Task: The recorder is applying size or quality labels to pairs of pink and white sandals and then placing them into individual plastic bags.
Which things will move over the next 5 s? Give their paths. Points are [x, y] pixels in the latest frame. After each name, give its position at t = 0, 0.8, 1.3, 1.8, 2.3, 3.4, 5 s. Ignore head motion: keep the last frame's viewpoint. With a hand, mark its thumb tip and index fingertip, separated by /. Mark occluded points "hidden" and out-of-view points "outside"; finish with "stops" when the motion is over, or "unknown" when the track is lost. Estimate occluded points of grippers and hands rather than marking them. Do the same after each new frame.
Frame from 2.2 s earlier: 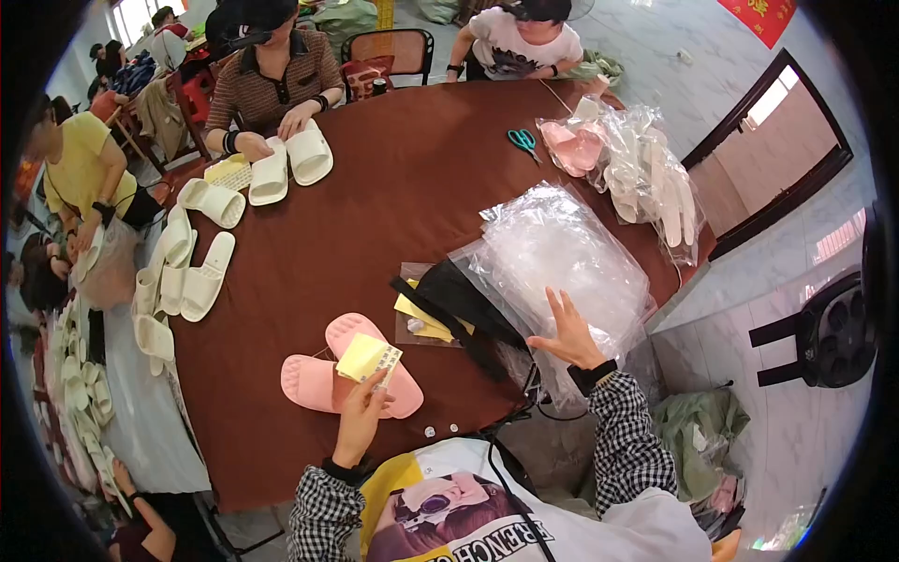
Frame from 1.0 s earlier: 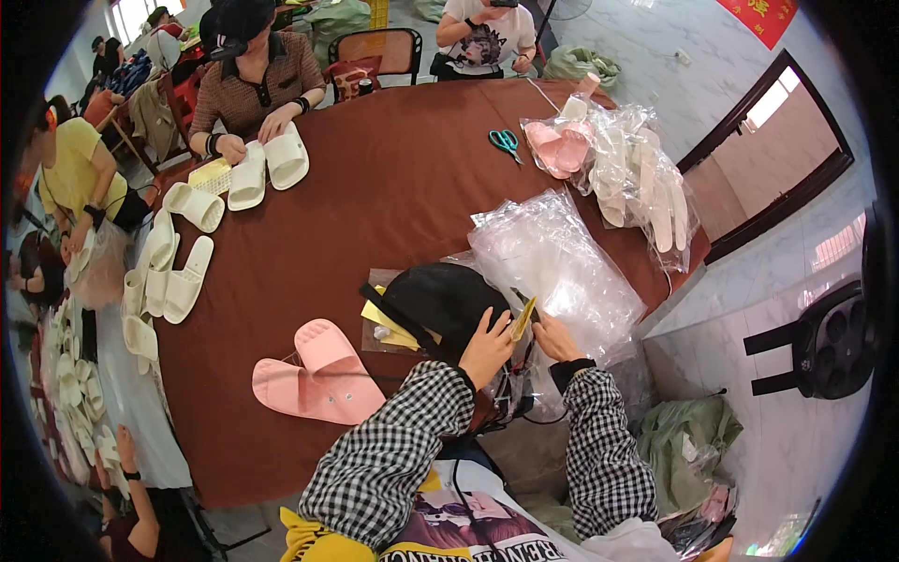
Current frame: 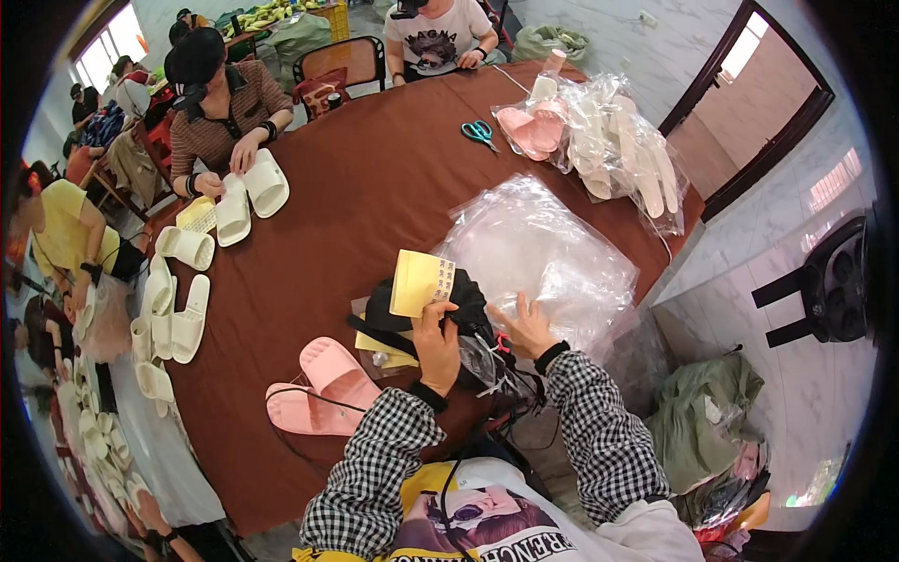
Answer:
yellow label sheet: [421, 284] [490, 295] [317, 391] [276, 407] [265, 391] [283, 415] [293, 419]
pink sandal: [309, 410] [309, 410] [309, 410] [311, 399] [306, 409] [301, 413] [287, 429]
pink sandal: [340, 378] [340, 378] [340, 378] [342, 382] [345, 387] [324, 397] [306, 415]
clear plastic bag: [541, 267] [532, 260] [540, 266] [523, 281] stops
black cap: [428, 309] [439, 302] [460, 305] stops
left hand: [452, 321]/[452, 307] [487, 338]/[495, 314] [343, 419]/[346, 408] [328, 409]/[286, 395] [302, 416]/[273, 386] [320, 424]/[292, 405] [346, 424]/[292, 408]
right hand: [502, 335]/[491, 305] [538, 348]/[518, 314] [547, 338]/[539, 305] [403, 392]/[406, 368] [401, 399]/[400, 384] [384, 394]/[381, 392] [388, 379]/[391, 371]

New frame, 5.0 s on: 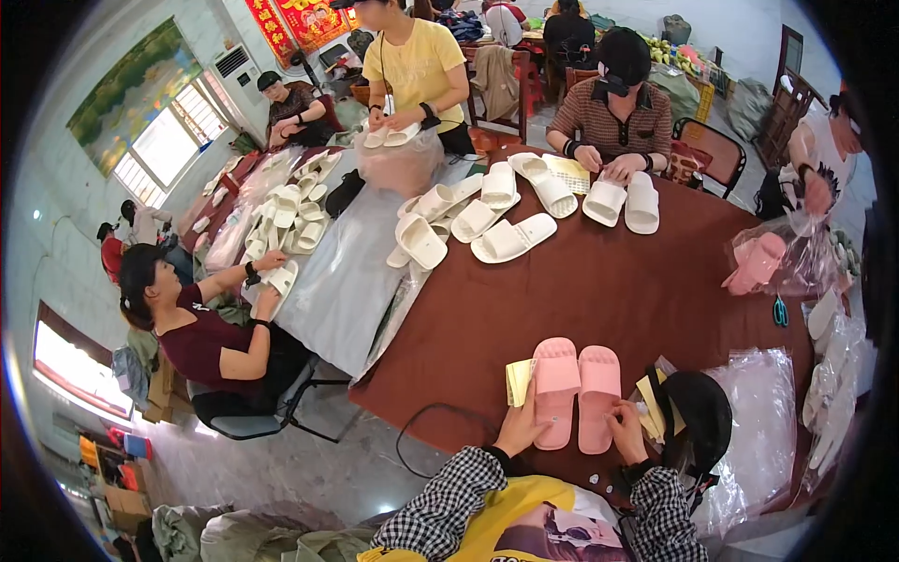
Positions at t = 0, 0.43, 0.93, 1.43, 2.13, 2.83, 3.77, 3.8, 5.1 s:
yellow label sheet: [518, 381] [495, 373] [494, 383] [495, 384] [506, 392] [552, 416] [560, 407] [561, 407] [526, 407]
pink sandal: [553, 391] [554, 382] [566, 390] [566, 386] [578, 377] stops
left hand: [550, 422]/[531, 374] [531, 418]/[514, 375] [528, 430]/[514, 383] [529, 430]/[515, 383] [510, 410]/[509, 413] [552, 436]/[552, 396] [548, 429]/[546, 411] [549, 430]/[547, 412] [509, 420]/[503, 403]
right hand: [607, 421]/[614, 418] [602, 438]/[607, 436] [596, 475]/[599, 474] [590, 477]/[598, 473] [588, 478]/[598, 471] [576, 428]/[571, 407] [565, 427]/[564, 416] [564, 427]/[563, 416] [602, 414]/[606, 410]

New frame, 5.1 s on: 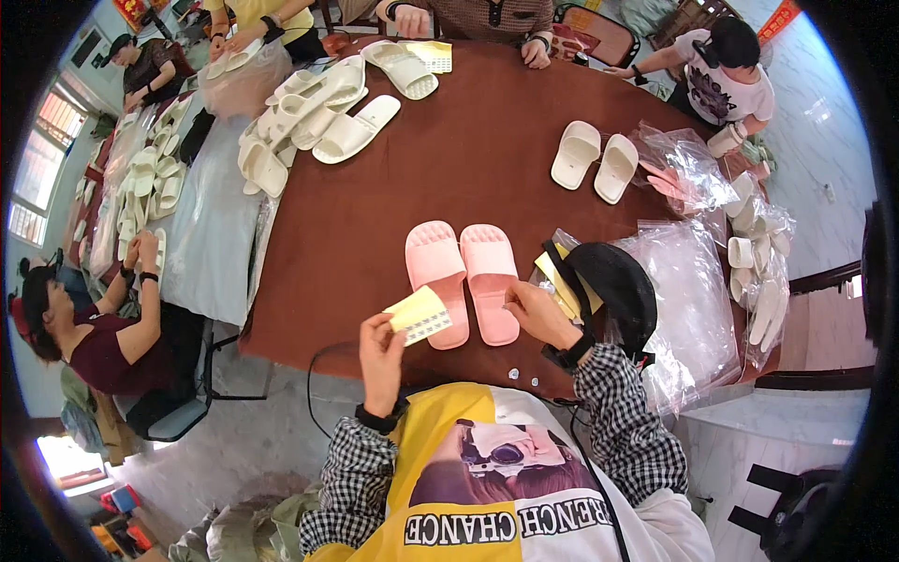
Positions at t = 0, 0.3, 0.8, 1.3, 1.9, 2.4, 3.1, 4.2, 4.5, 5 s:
yellow label sheet: [417, 315] [365, 323] [382, 329] [368, 342] [359, 356] [449, 380] [466, 383] [411, 351] [416, 353] [419, 354]
left hand: [403, 334]/[391, 316] [364, 339]/[357, 316] [377, 345]/[372, 323] [361, 335]/[366, 330] [349, 336]/[354, 338] [418, 369]/[428, 371] [443, 384]/[455, 387] [386, 357]/[397, 348] [389, 357]/[402, 348] [393, 355]/[406, 348]
right hand: [507, 305]/[511, 300] [503, 303]/[506, 298] [501, 299]/[505, 294] [500, 302]/[505, 295] [501, 306]/[507, 298] [462, 323]/[456, 325] [451, 339]/[456, 330] [504, 302]/[499, 292] stops

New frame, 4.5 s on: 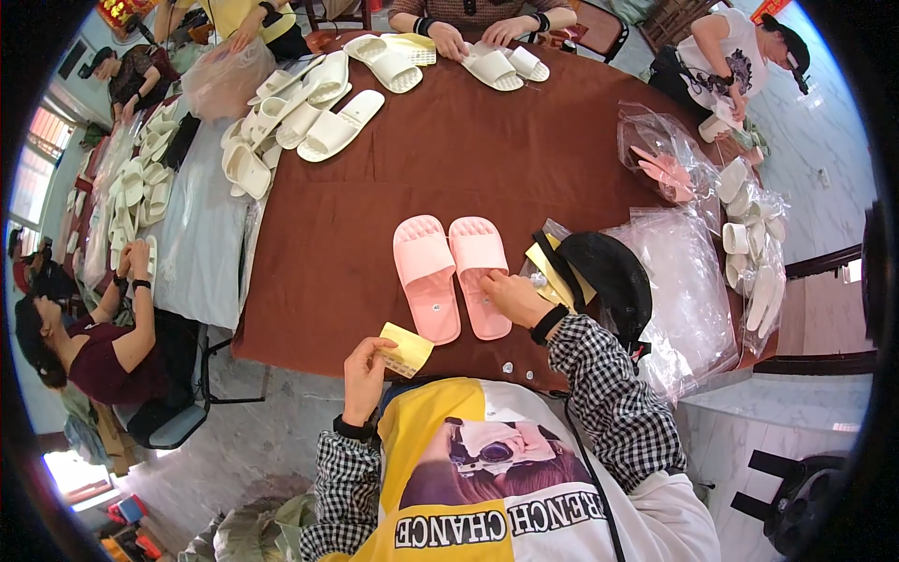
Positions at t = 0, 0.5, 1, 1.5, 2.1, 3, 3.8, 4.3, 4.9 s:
yellow label sheet: [406, 350] [409, 351] [413, 350] [405, 347] [379, 336] [392, 312] [364, 288] [317, 307] [418, 280]
pink sandal: [426, 278] [426, 278] [426, 278] [426, 278] [426, 278] [426, 278] [426, 278] [377, 278] [370, 277]
pink sandal: [480, 274] [480, 274] [481, 274] [481, 274] [477, 273] [483, 274] [481, 274] [432, 277] [425, 265]
left hand: [379, 355]/[392, 346] [383, 353]/[395, 346] [386, 353]/[398, 346] [382, 348]/[392, 340] [361, 344]/[363, 332] [386, 324]/[390, 310] [395, 323]/[368, 291] [375, 329]/[322, 309] [445, 331]/[424, 287]
right hand: [493, 294]/[486, 285] [490, 295]/[483, 283] [489, 295]/[492, 285] [489, 296]/[492, 287] [487, 293]/[490, 284] [497, 290]/[502, 284] [510, 295]/[513, 276] [458, 315]/[451, 287] [479, 328]/[470, 314]

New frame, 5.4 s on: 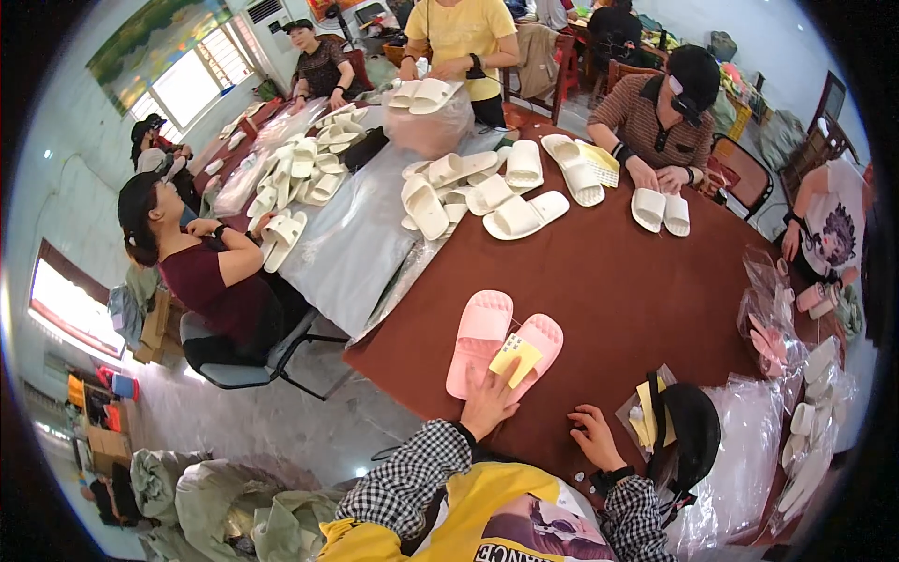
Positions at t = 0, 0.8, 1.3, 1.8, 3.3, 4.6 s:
yellow label sheet: [514, 360] [461, 273] [568, 364] [544, 359] [487, 329] [486, 296]
pink sandal: [479, 340] [416, 266] stops
pink sandal: [532, 348] [433, 265] stops
pink sandal: [764, 347] [764, 347] [764, 347] [764, 347] [580, 334] [537, 373]
pink sandal: [774, 340] [774, 340] [774, 340] [774, 340] [609, 348] [578, 351]
clear plastic bag: [768, 318] [768, 318] [768, 318] [768, 318] [614, 334] [567, 351]
left hand: [517, 406]/[526, 368] [478, 313]/[465, 278] [559, 405]/[565, 370] [540, 404]/[541, 370] [501, 361]/[491, 335] [507, 332]/[488, 297]
right hand: [575, 435]/[571, 419] [577, 432]/[575, 419] [572, 434]/[572, 420] [632, 456]/[632, 436] [665, 417]/[663, 409] [579, 404]/[564, 382]

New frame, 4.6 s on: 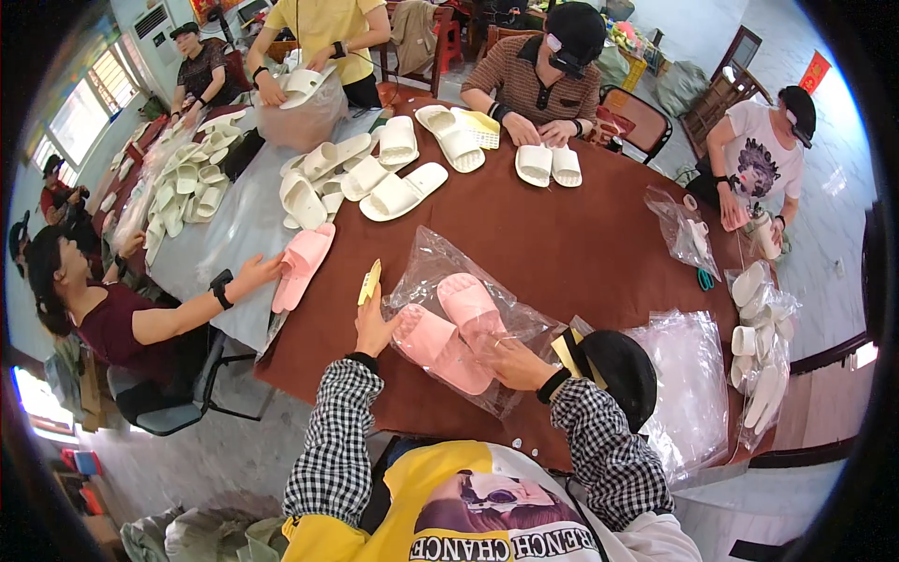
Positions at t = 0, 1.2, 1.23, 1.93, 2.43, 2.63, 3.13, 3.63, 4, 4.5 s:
yellow label sheet: [369, 282] [519, 281] [557, 308] [661, 341] [646, 391] [641, 404] [653, 380] [649, 391] [544, 343] [347, 342]
pink sandal: [440, 348] [482, 374] stops
pink sandal: [476, 318] [520, 355] stops
clear plastic bag: [464, 320] [548, 228] [591, 240] [691, 403] [691, 376] [691, 376] [679, 373] [671, 386] stops
black cap: [615, 377] [615, 377] [615, 377] [615, 377] [603, 363] [598, 365] [611, 357] [603, 366] [617, 372] [617, 372]
left hand: [399, 314]/[372, 282] [483, 305]/[488, 289] [530, 330]/[541, 318] [649, 380]/[661, 354] [623, 410]/[637, 401] [624, 417]/[632, 413] [637, 399]/[646, 393] [630, 413]/[642, 404] [539, 378]/[551, 358] [362, 380]/[352, 353]
right hand: [491, 370]/[469, 352] [571, 346]/[605, 304] [594, 337]/[647, 284] [727, 404]/[739, 391] [679, 406]/[689, 385] [654, 412]/[672, 385] [640, 390]/[668, 367] [674, 400]/[674, 387] [678, 419]/[677, 401] [532, 366]/[535, 333]

